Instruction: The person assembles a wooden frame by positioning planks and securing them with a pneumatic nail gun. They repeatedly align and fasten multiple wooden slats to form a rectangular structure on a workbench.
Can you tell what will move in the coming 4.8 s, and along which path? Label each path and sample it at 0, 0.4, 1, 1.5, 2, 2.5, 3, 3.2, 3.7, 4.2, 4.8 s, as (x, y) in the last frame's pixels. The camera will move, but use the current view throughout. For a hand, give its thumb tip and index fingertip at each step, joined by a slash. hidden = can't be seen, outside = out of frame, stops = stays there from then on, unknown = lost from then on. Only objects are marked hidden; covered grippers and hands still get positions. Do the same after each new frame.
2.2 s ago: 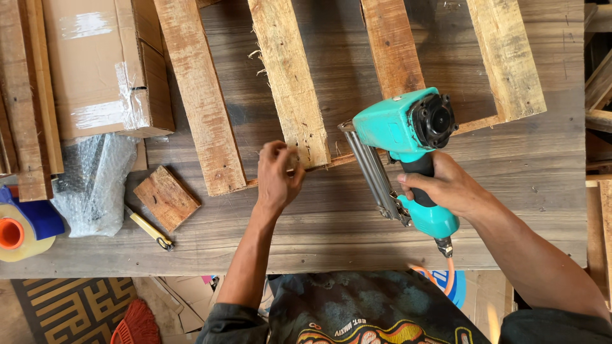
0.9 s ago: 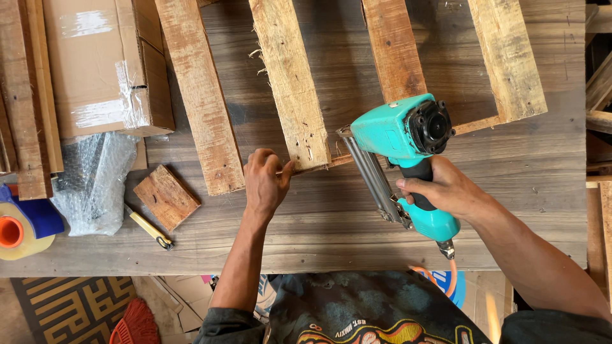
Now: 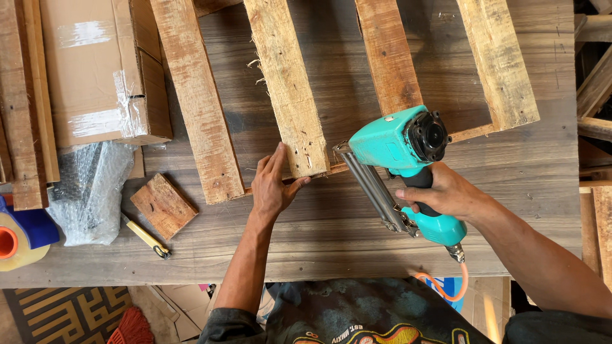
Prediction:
turquoise pneumatic nail gun: (404, 172) (402, 174) (403, 176) (414, 176) (414, 169) (415, 149) (414, 150) (415, 156) (382, 175) (372, 177) (380, 176)
left hand: (311, 179)/(283, 143) (315, 177)/(286, 145) (319, 176)/(287, 144) (319, 176)/(288, 139) (320, 178)/(289, 140) (312, 167)/(289, 159) (311, 167)/(289, 155) (310, 165)/(289, 154) (298, 160)/(292, 151) stops
right hand: (397, 196)/(407, 203) (397, 198)/(407, 205) (398, 200)/(407, 209) (412, 206)/(427, 209) (412, 196)/(426, 200) (418, 169)/(430, 165) (416, 172)/(431, 172) (415, 181)/(422, 174) (394, 202)/(392, 203) (383, 203)/(381, 205) (387, 200)/(388, 201)

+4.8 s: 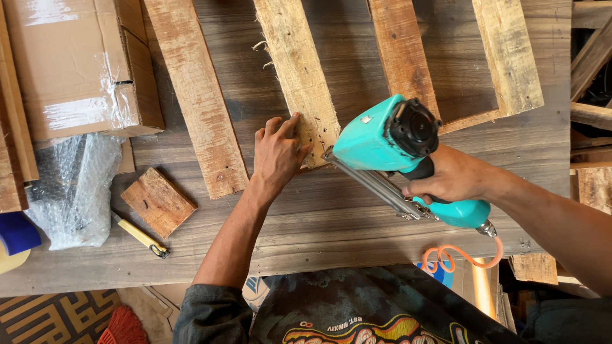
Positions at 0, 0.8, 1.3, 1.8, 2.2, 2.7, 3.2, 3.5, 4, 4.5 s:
turquoise pneumatic nail gun: (402, 164) (404, 167) (425, 162) (418, 168) (417, 163) (433, 166) (428, 173) (424, 178) (420, 179) (419, 185)
pale splintered wooden slat: (295, 69) (294, 67) (295, 66) (294, 64) (295, 66) (294, 64) (293, 64) (294, 64) (287, 64) (294, 48)
left hand: (310, 148)/(299, 137) (313, 148)/(299, 145) (318, 150)/(298, 148) (317, 150)/(299, 139) (316, 150)/(299, 140) (317, 156)/(304, 144) (319, 155)/(297, 134) (323, 155)/(314, 145) (312, 164)/(317, 153) (327, 149)/(289, 120)
right hand: (409, 189)/(410, 190) (408, 189)/(410, 190) (423, 196)/(447, 198) (422, 194)/(423, 195) (421, 190)/(430, 194) (431, 195)/(433, 197) (426, 199)/(419, 188) (423, 202)/(417, 192) (415, 202)/(413, 198) (425, 222)/(417, 207)

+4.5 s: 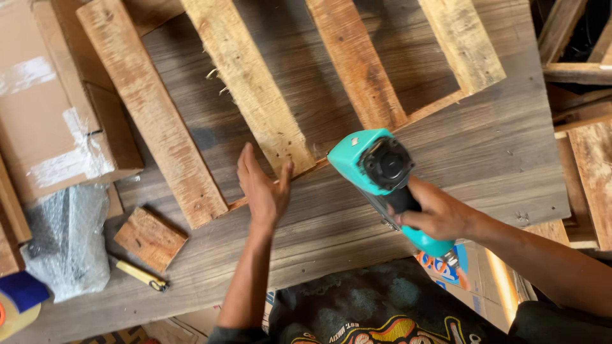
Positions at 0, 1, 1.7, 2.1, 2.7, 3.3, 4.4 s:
turquoise pneumatic nail gun: (387, 183) (520, 169) (511, 171) stops
slatted wooden frame: (296, 72) (296, 72) (296, 72) (296, 66) (314, 55) (356, 43) outside
pale splintered wooden slat: (245, 78) (245, 78) (245, 78) (245, 78) (262, 80) (295, 66) hidden
left hand: (292, 164)/(250, 143) (486, 167)/(474, 138) (413, 167)/(403, 140) (286, 200)/(266, 186) (302, 194)/(286, 194) (292, 205)/(258, 174) outside
right hand: (396, 220)/(387, 207) (494, 190)/(508, 163) (460, 181)/(486, 157) (336, 212)/(338, 184) (298, 192)/(295, 190) (328, 191)/(339, 171) outside

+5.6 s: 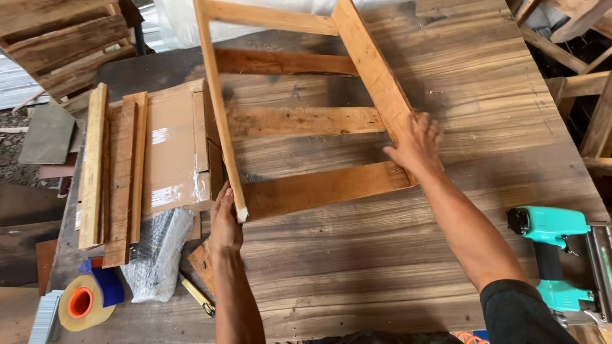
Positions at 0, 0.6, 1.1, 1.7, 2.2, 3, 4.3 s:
slatted wooden frame: (306, 100) (317, 130) (329, 129) (348, 128) stops
pale splintered wooden slat: (306, 121) (325, 148) (329, 152) (355, 141) stops
light wooden plank with reddish streak: (140, 164) (140, 164) (140, 164) (140, 164) (140, 164) (179, 154) (372, 157)
dark brown wooden plank: (121, 182) (121, 182) (121, 182) (121, 182) (116, 182) (146, 184) (178, 180)
left hand: (229, 194)/(227, 181) (260, 214)/(250, 215) (261, 207)/(244, 205) (135, 263)/(132, 286) (120, 250)/(136, 248) (195, 232)/(199, 224) (205, 239)/(214, 248)
right hand: (385, 152)/(410, 115) (421, 175)/(430, 168) (390, 198)/(409, 166) (295, 226)/(292, 214) (297, 225)/(296, 210) (180, 223)/(196, 209) (276, 205)/(291, 197)

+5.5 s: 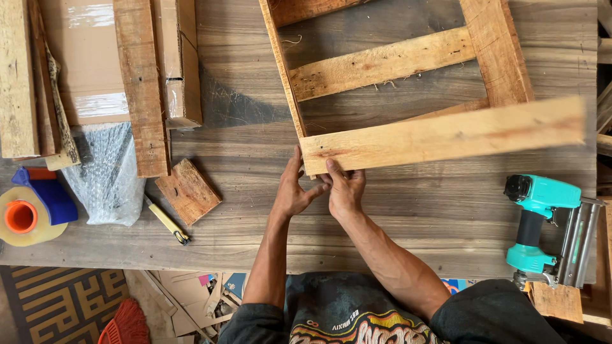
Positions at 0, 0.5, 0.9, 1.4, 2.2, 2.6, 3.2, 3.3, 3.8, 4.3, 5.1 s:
slatted wooden frame: (382, 43) (382, 43) (382, 43) (382, 43) (383, 45) (380, 43) (384, 43) (384, 42) (383, 39) (384, 29) (385, 44)
light wooden plank with reddish streak: (445, 136) (422, 123) (425, 140) (423, 125) (436, 122) stops
left hand: (327, 187)/(298, 145) (321, 180)/(302, 149) (323, 179)/(304, 149) (321, 180)/(302, 151) (320, 171)/(297, 140) (321, 179)/(298, 140) (307, 102)/(291, 113) (309, 107)/(288, 111) (315, 109)/(292, 107) (322, 102)/(297, 101) (306, 137)/(297, 133)
right hand: (325, 155)/(343, 152) (328, 155)/(343, 151) (327, 166)/(338, 163) (328, 170)/(331, 175) (371, 159)/(356, 117) (328, 180)/(329, 158) (295, 181)/(308, 162) (297, 181)/(311, 166) (304, 178)/(312, 168) (312, 172)/(314, 162) (361, 169)/(343, 138)

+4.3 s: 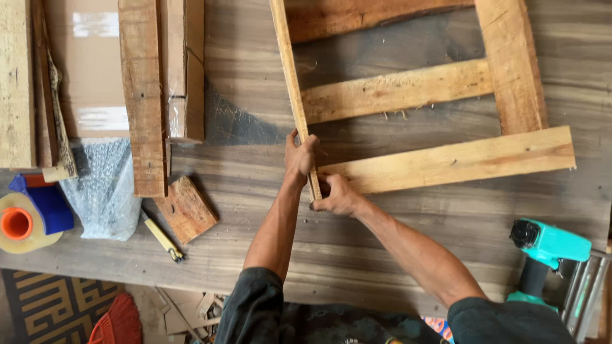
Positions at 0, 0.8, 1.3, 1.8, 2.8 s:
slatted wooden frame: (397, 62) (396, 79) stops
light wooden plank with reddish streak: (447, 161) (448, 163) (437, 171) (437, 172) (447, 180)
left hand: (326, 138)/(300, 129) (306, 172)/(298, 163) (324, 215)/(310, 183) (325, 213)/(312, 186) (336, 224)/(302, 190)
right hand: (309, 205)/(313, 194) (361, 201)/(345, 168) (358, 207)/(339, 170) (351, 207)/(336, 170) (395, 208)/(420, 175)

